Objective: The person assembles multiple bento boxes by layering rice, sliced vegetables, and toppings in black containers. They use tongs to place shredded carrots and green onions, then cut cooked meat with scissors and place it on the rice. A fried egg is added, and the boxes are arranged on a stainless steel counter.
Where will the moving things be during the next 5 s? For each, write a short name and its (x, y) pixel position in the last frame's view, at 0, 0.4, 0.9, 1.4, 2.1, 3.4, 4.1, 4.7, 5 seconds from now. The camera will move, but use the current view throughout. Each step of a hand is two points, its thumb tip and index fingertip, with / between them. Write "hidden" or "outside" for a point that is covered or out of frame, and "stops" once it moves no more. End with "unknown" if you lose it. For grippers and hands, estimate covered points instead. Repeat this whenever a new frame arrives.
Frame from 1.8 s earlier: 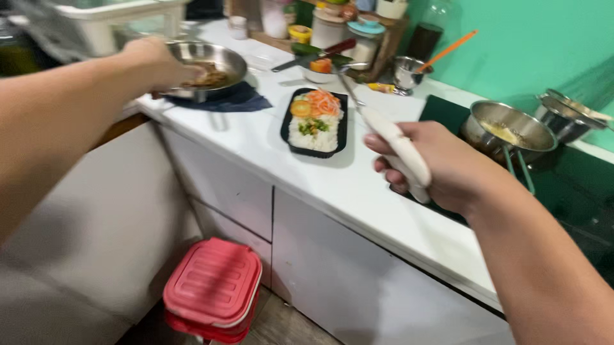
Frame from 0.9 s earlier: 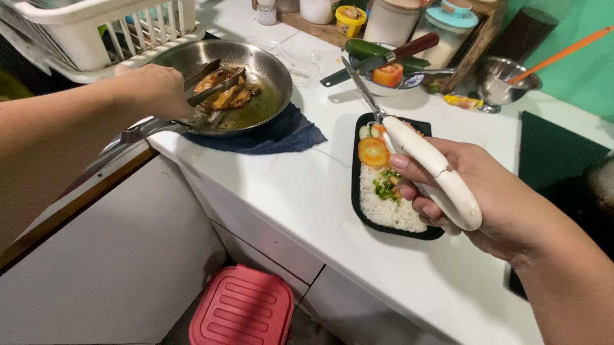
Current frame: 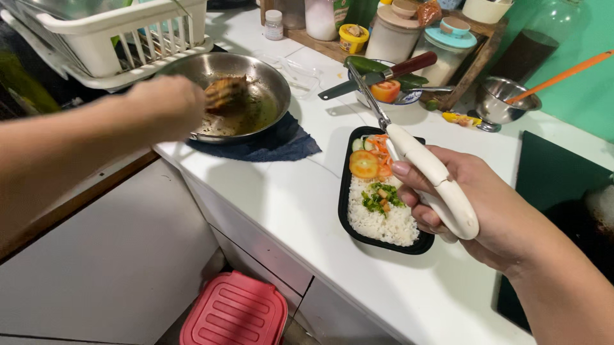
metal tongs: (205, 100) (116, 94) (145, 114) (170, 123) (180, 111) (179, 91) (177, 101) (161, 99) (186, 131)
white-handled kitchen scissors: (408, 149) (402, 152) (390, 160) (395, 160) (422, 183) (397, 174) (297, 125) (300, 109) (312, 104)
cooked pork chop: (224, 94) (202, 93) (218, 102) (248, 103) (249, 109) (257, 111) (260, 112) (221, 108) (237, 122)
left hand: (195, 117)/(182, 121) (126, 82)/(134, 104) (164, 108)/(161, 129) (179, 122)/(179, 135) (195, 103)/(193, 125) (205, 93)/(185, 117) (201, 99)/(190, 99) (173, 114)/(170, 104) (186, 147)/(176, 138)
right hand: (399, 166)/(393, 172) (394, 170)/(389, 178) (381, 177)/(379, 186) (387, 179)/(382, 185) (411, 199)/(404, 200) (385, 188)/(378, 192) (293, 133)/(314, 140) (299, 120)/(306, 127) (315, 116)/(321, 116)

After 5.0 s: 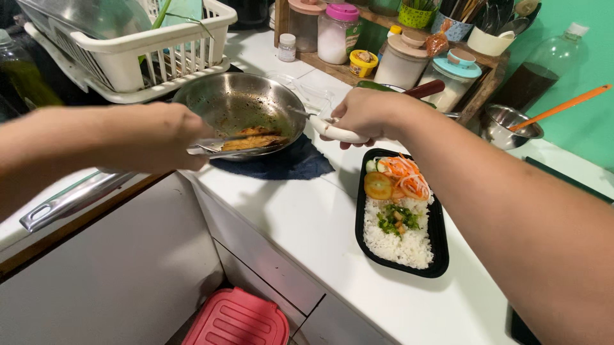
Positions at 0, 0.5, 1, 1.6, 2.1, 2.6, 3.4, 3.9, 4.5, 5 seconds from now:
metal tongs: (201, 149) (195, 133) (207, 141) (170, 113) (168, 132) (177, 122) (220, 141) (236, 156) (387, 280) (351, 278)
white-handled kitchen scissors: (322, 126) (301, 135) (295, 129) (297, 117) (305, 168) (261, 155) (286, 175) (314, 208) (490, 263) (471, 264)
cooked pork chop: (251, 142) (247, 144) (248, 137) (251, 134) (259, 136) (262, 126) (270, 122) (273, 126) (404, 203) (386, 207)
left hand: (201, 165)/(191, 155) (189, 138)/(167, 144) (212, 144)/(190, 138) (192, 117)/(172, 130) (186, 122)/(184, 147) (181, 106)/(193, 135) (225, 129)/(240, 145) (240, 142)/(257, 154) (388, 275)/(404, 270) (353, 267)/(375, 265)
right hand: (324, 138)/(329, 137) (315, 144)/(310, 143) (314, 131)/(299, 121) (302, 129)/(303, 118) (319, 112)/(287, 163) (286, 107)/(236, 140) (310, 130)/(275, 175) (346, 169)/(302, 206) (537, 235)/(463, 267) (503, 246)/(444, 262)

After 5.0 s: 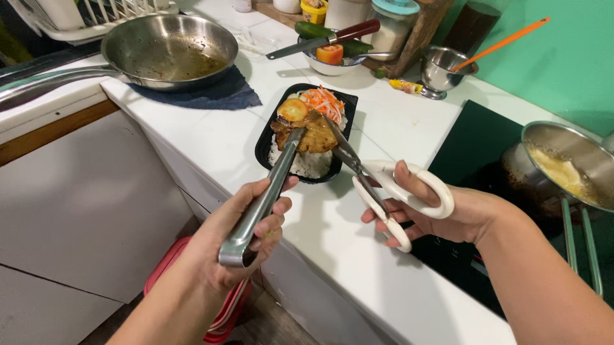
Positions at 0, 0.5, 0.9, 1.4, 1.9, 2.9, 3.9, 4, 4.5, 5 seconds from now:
metal tongs: (267, 194) (263, 197) (247, 208) (241, 201) (241, 193) (261, 185) (270, 167) (267, 171) (260, 177) (255, 175)
white-handled kitchen scissors: (379, 182) (380, 193) (387, 209) (353, 196) (348, 196) (364, 199) (345, 209) (349, 210) (355, 232) (360, 222)
cooked pork chop: (307, 132) (305, 142) (307, 142) (304, 140) (301, 141) (310, 141) (318, 144) (316, 146) (318, 154) (317, 152)
left hand: (267, 183)/(292, 184) (260, 187)/(285, 197) (250, 194)/(280, 204) (238, 187)/(271, 200) (236, 186)/(259, 204) (259, 176)/(272, 193) (274, 163)/(281, 181) (273, 163)/(281, 181) (266, 167)/(279, 183) (266, 166)/(277, 180)
right hand: (398, 158)/(363, 186) (379, 189)/(377, 203) (407, 193)/(380, 218) (373, 172)/(345, 208) (354, 176)/(341, 207) (388, 175)/(357, 207) (361, 173)/(342, 212) (362, 172)/(342, 212) (349, 209)/(352, 226) (357, 208)/(360, 222)

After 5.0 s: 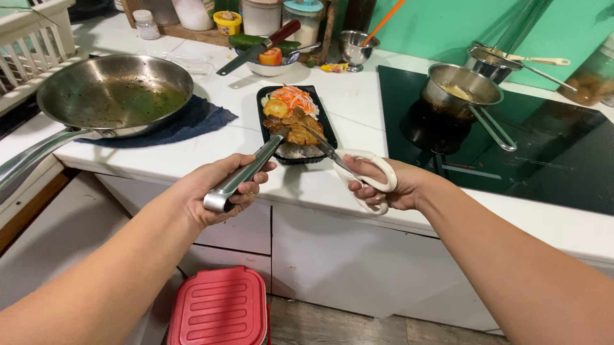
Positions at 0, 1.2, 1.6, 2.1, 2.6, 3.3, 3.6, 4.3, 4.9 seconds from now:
metal tongs: (247, 171) (240, 171) (240, 172) (239, 173) (235, 176) (187, 116) (120, 130) (121, 127) (125, 120)
white-handled kitchen scissors: (348, 168) (331, 181) (327, 186) (312, 174) (342, 169) (267, 126) (187, 116) (149, 108) (148, 106)
cooked pork chop: (295, 128) (300, 130) (300, 130) (302, 131) (296, 131) (283, 115) stops
left hand: (253, 158)/(268, 166) (242, 161)/(261, 173) (243, 159)/(261, 169) (242, 162)/(262, 172) (239, 158)/(247, 182) (194, 107)/(200, 134) (133, 118)/(105, 127) (147, 134)/(119, 138) (140, 137)/(111, 143)
right hand: (344, 156)/(345, 170) (329, 163)/(325, 180) (342, 157)/(314, 194) (306, 155)/(303, 171) (354, 137)/(336, 177) (268, 125)/(268, 141) (197, 125)/(211, 117) (179, 133)/(191, 120) (187, 128)/(186, 116)

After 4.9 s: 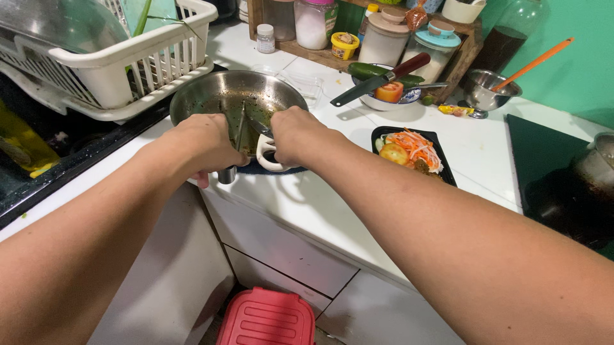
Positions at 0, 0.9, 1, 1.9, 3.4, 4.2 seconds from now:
metal tongs: (235, 144) (225, 152) hidden hidden hidden hidden
white-handled kitchen scissors: (266, 142) (283, 152) (283, 152) (283, 152) hidden hidden
cooked pork chop: (422, 168) (422, 168) (422, 168) (420, 212) outside hidden
black bento box with rice and vegetables: (414, 163) (414, 163) (414, 163) (407, 195) outside hidden
left hand: (244, 162)/(216, 163) (265, 102)/(249, 98) (302, 103)/(299, 89) (373, 156)/(376, 169) outside unknown
right hand: (287, 158)/(288, 143) (310, 123)/(316, 107) (364, 118)/(368, 102) (456, 229)/(444, 221) unknown

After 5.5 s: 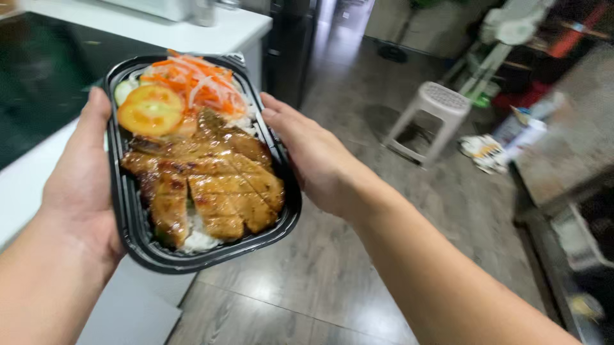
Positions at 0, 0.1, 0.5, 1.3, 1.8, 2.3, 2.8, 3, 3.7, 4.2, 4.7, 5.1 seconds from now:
cooked pork chop: (204, 180) (245, 173) (383, 183) (303, 185) outside outside outside outside outside outside outside outside
black bento box with rice and vegetables: (200, 161) (242, 154) (385, 167) (301, 170) outside outside outside outside hidden outside outside outside
left hand: (98, 91)/(180, 95) (168, 84)/(236, 89) (334, 105)/(371, 112) (227, 107)/(291, 99) outside unknown
right hand: (267, 113)/(252, 97) (308, 111)/(291, 97) (466, 135)/(444, 120) (370, 117)/(339, 105) (32, 157)/(5, 136) outside outside unknown

